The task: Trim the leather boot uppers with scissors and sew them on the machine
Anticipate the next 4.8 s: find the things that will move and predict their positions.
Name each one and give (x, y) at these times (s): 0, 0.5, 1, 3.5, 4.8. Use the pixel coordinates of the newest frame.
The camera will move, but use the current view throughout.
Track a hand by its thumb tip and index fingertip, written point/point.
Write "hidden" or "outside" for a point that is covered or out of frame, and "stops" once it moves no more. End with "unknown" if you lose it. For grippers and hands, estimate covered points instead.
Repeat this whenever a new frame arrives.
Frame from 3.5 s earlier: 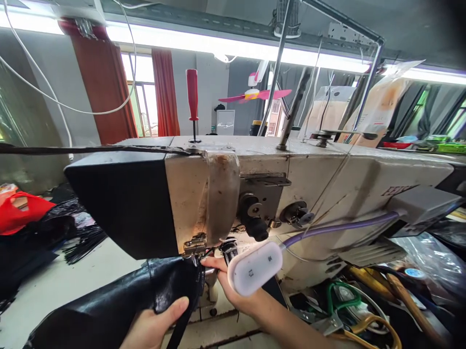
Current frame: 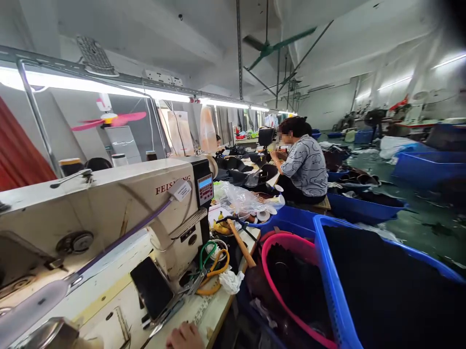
scissors with green and yellow handles: (204, 273) (204, 273) (204, 273) outside outside

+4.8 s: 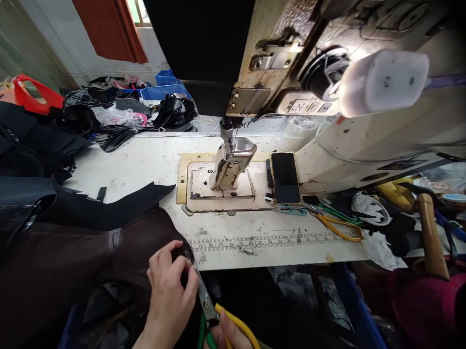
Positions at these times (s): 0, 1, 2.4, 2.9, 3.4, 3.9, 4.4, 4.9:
brown and black leather boot upper: (109, 254) (114, 254) (115, 250) (115, 249) (125, 257) (128, 252) stops
scissors with green and yellow handles: (210, 312) (207, 304) (201, 285) (199, 287) (209, 315) (205, 303) (201, 279) (194, 262)
left hand: (188, 266)/(189, 275) (190, 284)/(192, 298) (186, 283)/(188, 294) (183, 285)/(184, 299) (203, 266)/(186, 272) (195, 264)/(196, 275) (193, 264)/(196, 278) (192, 269)/(191, 285)
right hand: (219, 303)/outside (223, 292)/outside (218, 273)/(217, 335) (217, 272)/(213, 337) (215, 303)/(193, 340) (215, 301)/outside (217, 275)/(197, 322) (210, 256)/(196, 295)

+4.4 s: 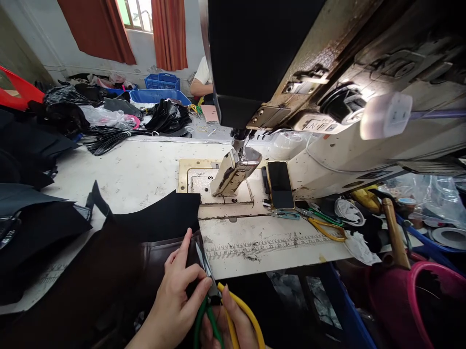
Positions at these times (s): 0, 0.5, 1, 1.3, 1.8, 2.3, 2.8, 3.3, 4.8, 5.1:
brown and black leather boot upper: (131, 267) (130, 265) (129, 268) (160, 278) (210, 277) (215, 280) (210, 277) (208, 279) (195, 282) (190, 281)
scissors with green and yellow handles: (212, 291) (210, 272) (232, 286) (257, 270) (275, 272) (270, 235) (268, 234) (263, 243) (240, 247) (233, 249)
left hand: (202, 275)/(204, 289) (202, 280)/(201, 297) (188, 295)/(180, 301) (164, 261)/(171, 243) (223, 244)/(229, 239) (231, 237)/(233, 243) (233, 241)/(236, 242) (245, 246)/(242, 250) (231, 230)/(225, 232) (227, 225)/(221, 227)
right hand: (224, 284)/(206, 338) (219, 265)/(207, 308) (217, 321)/(227, 308) (231, 295)/(239, 292) (261, 295)/(269, 290) (291, 234)/(289, 231) (288, 231)/(284, 229) (279, 243)/(278, 238) (256, 250)/(254, 244) (252, 250)/(252, 245)

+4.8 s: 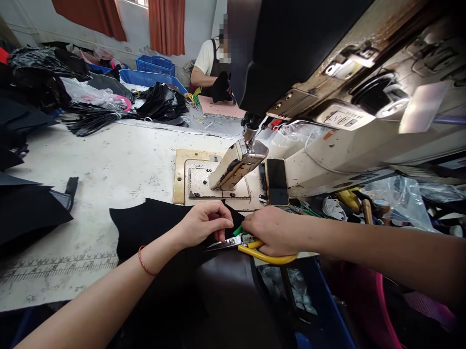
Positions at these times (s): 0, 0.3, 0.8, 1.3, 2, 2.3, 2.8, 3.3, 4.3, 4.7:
brown and black leather boot upper: (197, 276) (192, 276) (190, 277) (190, 276) (190, 276) (189, 277) (189, 278) (183, 277) (186, 281) (182, 286)
scissors with green and yellow handles: (239, 240) (232, 242) (233, 241) (228, 240) (228, 242) (229, 243) (225, 241) (220, 240) (195, 245) (202, 244)
thin leather trimming strip: hidden hidden hidden hidden (197, 224) (195, 231) (194, 230) (188, 228) (187, 211) (184, 216)
left hand: (235, 223)/(228, 225) (232, 218)/(224, 220) (224, 208)/(217, 209) (218, 204)/(214, 206) (213, 198)/(209, 199) (214, 198)/(209, 200) (215, 199)/(210, 199) (207, 191)/(203, 193) (168, 255)/(165, 260) (163, 246)/(159, 256)
right hand: (256, 243)/(252, 237) (252, 243)/(251, 239) (252, 240)/(252, 241) (248, 239)/(244, 237) (250, 240)/(242, 237) (249, 245)/(244, 241) (245, 242)/(240, 237) (241, 238)/(233, 233) (214, 243)/(211, 235) (223, 243)/(219, 238)

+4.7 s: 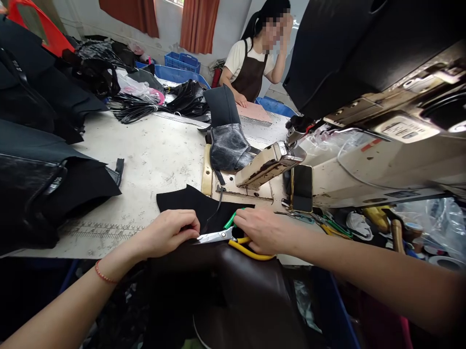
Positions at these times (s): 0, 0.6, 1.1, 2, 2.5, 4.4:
brown and black leather boot upper: (215, 267) (215, 269) (211, 270) (213, 264) (224, 264) hidden
scissors with green and yellow handles: (227, 235) (216, 235) (200, 235) (198, 235) (220, 217) (238, 236)
thin leather trimming strip: (218, 206) (210, 210) (197, 209) (173, 187) (149, 193) (149, 193)
left hand: (197, 229)/(194, 237) (197, 226)/(192, 234) (197, 214)/(189, 221) (174, 191)/(170, 193) (193, 265)/(185, 259) unknown
right hand: (248, 237)/(244, 231) (235, 238)/(232, 231) (217, 237)/(215, 228) (218, 238)/(217, 231) (233, 228)/(233, 225) (258, 235)/(254, 230)

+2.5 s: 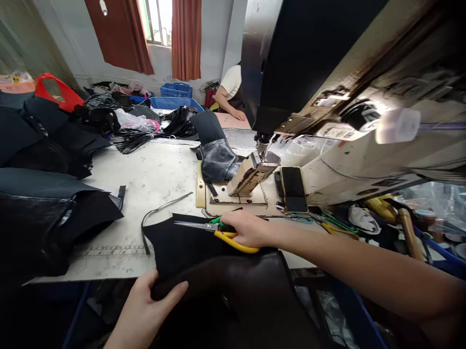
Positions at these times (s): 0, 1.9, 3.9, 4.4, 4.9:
brown and black leather boot upper: (218, 273) hidden (232, 278) (217, 245) (205, 221)
scissors with green and yellow handles: (214, 228) (232, 245) (243, 244) (320, 219) (232, 325)
right hand: (227, 238)/(226, 234) (252, 242)/(247, 237) (265, 238)/(258, 237) (307, 228)/(301, 224) (238, 312)/outside

